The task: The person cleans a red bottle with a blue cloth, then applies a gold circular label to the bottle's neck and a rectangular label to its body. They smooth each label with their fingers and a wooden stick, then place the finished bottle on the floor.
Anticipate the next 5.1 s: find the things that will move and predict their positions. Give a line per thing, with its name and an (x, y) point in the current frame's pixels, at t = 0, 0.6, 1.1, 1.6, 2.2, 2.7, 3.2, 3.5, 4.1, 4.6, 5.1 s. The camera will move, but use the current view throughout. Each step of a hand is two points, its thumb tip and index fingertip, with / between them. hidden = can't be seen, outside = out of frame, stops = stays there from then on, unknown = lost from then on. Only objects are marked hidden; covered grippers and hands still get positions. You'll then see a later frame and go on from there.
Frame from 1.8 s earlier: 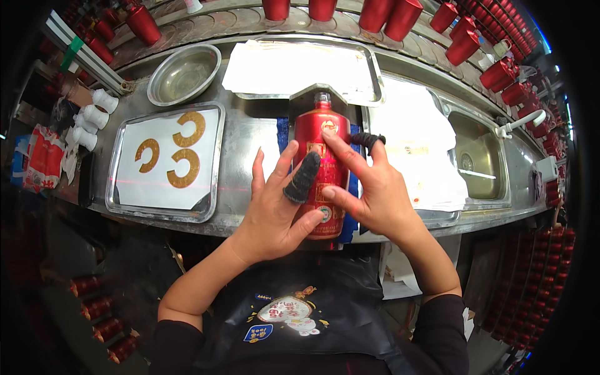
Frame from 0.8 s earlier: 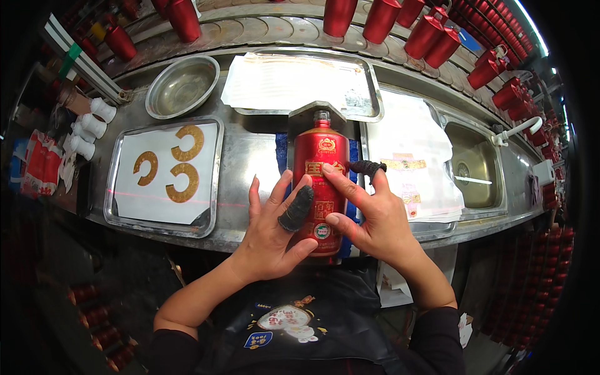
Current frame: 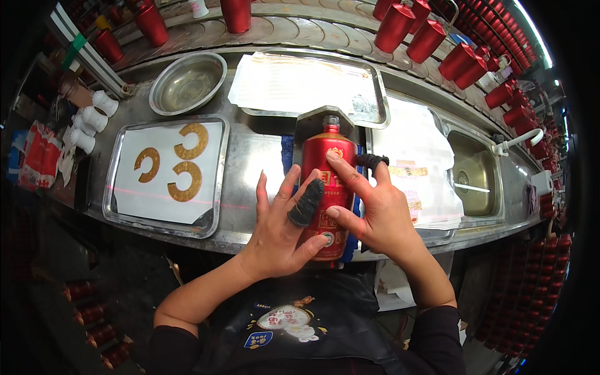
right hand: (330, 215)/(332, 157) (330, 222)/(333, 163) (330, 212)/(337, 151) (330, 218)/(337, 157) (329, 219)/(340, 155) (334, 217)/(342, 162) (337, 226)/(344, 168) (331, 220)/(338, 165) (330, 212)/(340, 153) (338, 214)/(350, 155) (336, 219)/(343, 161)

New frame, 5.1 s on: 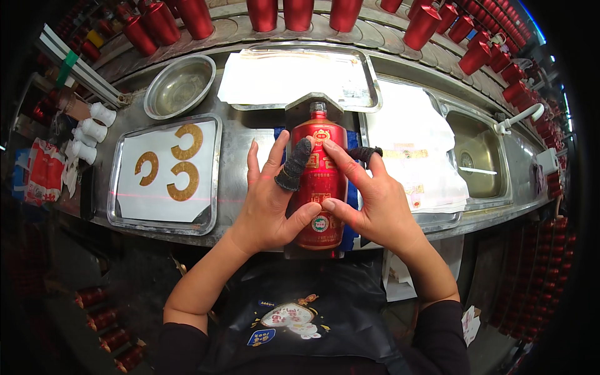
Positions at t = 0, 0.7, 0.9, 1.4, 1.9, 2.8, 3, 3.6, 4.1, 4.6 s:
blue scraper: hidden hidden hidden hidden hidden hidden hidden (368, 214) (367, 168) (363, 118)
left hand: (320, 209)/(312, 147) (320, 208)/(312, 153) (322, 203)/(317, 151) (325, 204)/(320, 149) (325, 203)/(319, 148) (303, 229)/(290, 166) (303, 230)/(289, 165) (311, 244)/(284, 170) (315, 246)/(290, 174) (314, 220)/(286, 158)
right hand: (329, 206)/(330, 146) (329, 193)/(330, 134) (330, 206)/(328, 149) (332, 203)/(329, 146) (330, 196)/(329, 142) (339, 227)/(337, 176) (338, 228)/(338, 176) (362, 227)/(375, 198) (311, 183)/(292, 164) (356, 123)/(363, 103)

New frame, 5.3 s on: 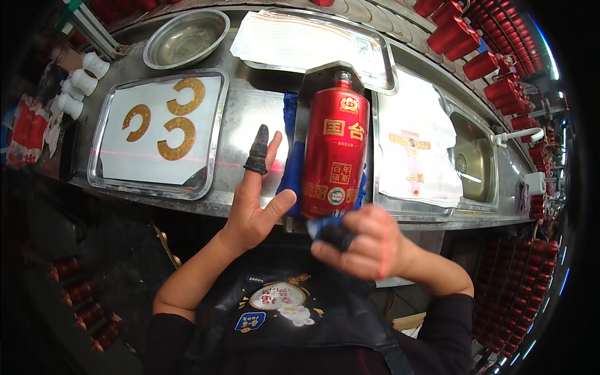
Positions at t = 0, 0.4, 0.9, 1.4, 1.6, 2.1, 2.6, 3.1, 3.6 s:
blue scraper: (328, 231) (329, 238) (356, 208) (377, 209) (387, 190) (352, 223) (357, 226) (365, 222) (385, 191)
left hand: (295, 195)/(273, 136) (290, 227)/(273, 141) (323, 214)/(316, 138) (328, 218)/(306, 144) (318, 213)/(306, 137) (335, 217)/(316, 140) (330, 210)/(325, 140) (327, 212)/(310, 140) (336, 215)/(327, 148)
right hand: (327, 244)/(325, 248) (327, 244)/(324, 237) (361, 194)/(364, 191) (384, 197)/(389, 195) (374, 188)/(384, 181) (352, 243)/(350, 248) (355, 245)/(353, 237) (363, 232)/(371, 227) (374, 191)/(388, 182)

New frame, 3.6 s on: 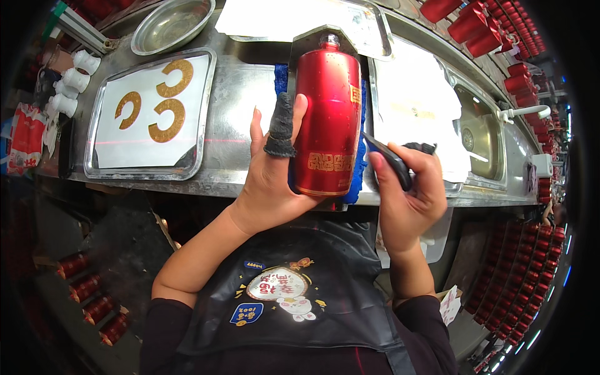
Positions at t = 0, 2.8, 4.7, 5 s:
red bottle with gold lettering: (327, 120) (330, 119) (73, 325) (114, 321)
blue scraper: (387, 159) (333, 215) hidden hidden
left hand: (335, 188)/(318, 112) (330, 210)/(292, 109) (147, 132)/(152, 119) (100, 343)/(110, 356)
right hand: (375, 160)/(389, 149) (332, 220)/(340, 225) (312, 233)/(272, 157) (197, 187)/(134, 140)

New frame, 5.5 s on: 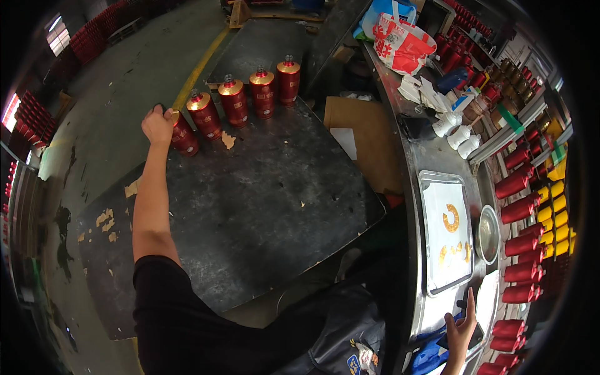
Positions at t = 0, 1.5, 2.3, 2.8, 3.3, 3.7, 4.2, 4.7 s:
red bottle with gold lettering: (180, 134) hidden hidden (282, 207) stops
plain red bottle: hidden (518, 225) (481, 271) (480, 318) (482, 312) (481, 307) (487, 298) (487, 298)
gold C-shaped label: (451, 217) (451, 217) (451, 217) (451, 217) (451, 217) (451, 217) (436, 200) (431, 186)
left hand: (170, 110)/(161, 114) (534, 221)/(529, 207) (507, 231)/(503, 241) (477, 317)/(477, 299) (466, 319)/(487, 286) (461, 323)/(483, 289) (426, 197)/(430, 178) (432, 174)/(433, 161)
right hand: (451, 320)/(473, 289) outside (450, 344)/(469, 336) (446, 323)/(473, 317) (461, 319)/(480, 300) (458, 321)/(472, 293) (451, 343)/(466, 330) (448, 341)/(461, 329)

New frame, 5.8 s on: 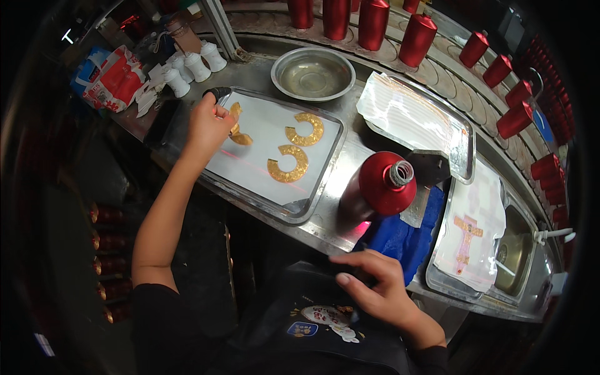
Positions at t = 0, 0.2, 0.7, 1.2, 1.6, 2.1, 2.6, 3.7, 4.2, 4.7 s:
blue scraper: hidden hidden (403, 261) (428, 210) (410, 226) (407, 228) (403, 229) hidden (409, 221) (407, 230)
gold C-shaped label: (236, 125) (282, 177) (387, 210) (392, 182) (391, 180) (388, 182) (381, 181) (387, 181) (385, 174) (374, 185)
left hand: (234, 116)/(224, 107) (268, 164)/(257, 131) (357, 205)/(341, 168) (350, 173)/(336, 143) (371, 189)/(364, 141) (365, 186)/(363, 143) (370, 189)/(361, 143) (368, 202)/(362, 163) (386, 218)/(376, 208) (385, 210)/(361, 159)
right hand: (340, 280)/(335, 257) (288, 254)/(290, 226) (411, 215)/(418, 198) (427, 174)/(425, 138) (405, 184)/(424, 139) (396, 189)/(420, 137) (399, 185)/(415, 139) (393, 186)/(416, 135) (408, 173)/(414, 134) (399, 184)/(407, 140)

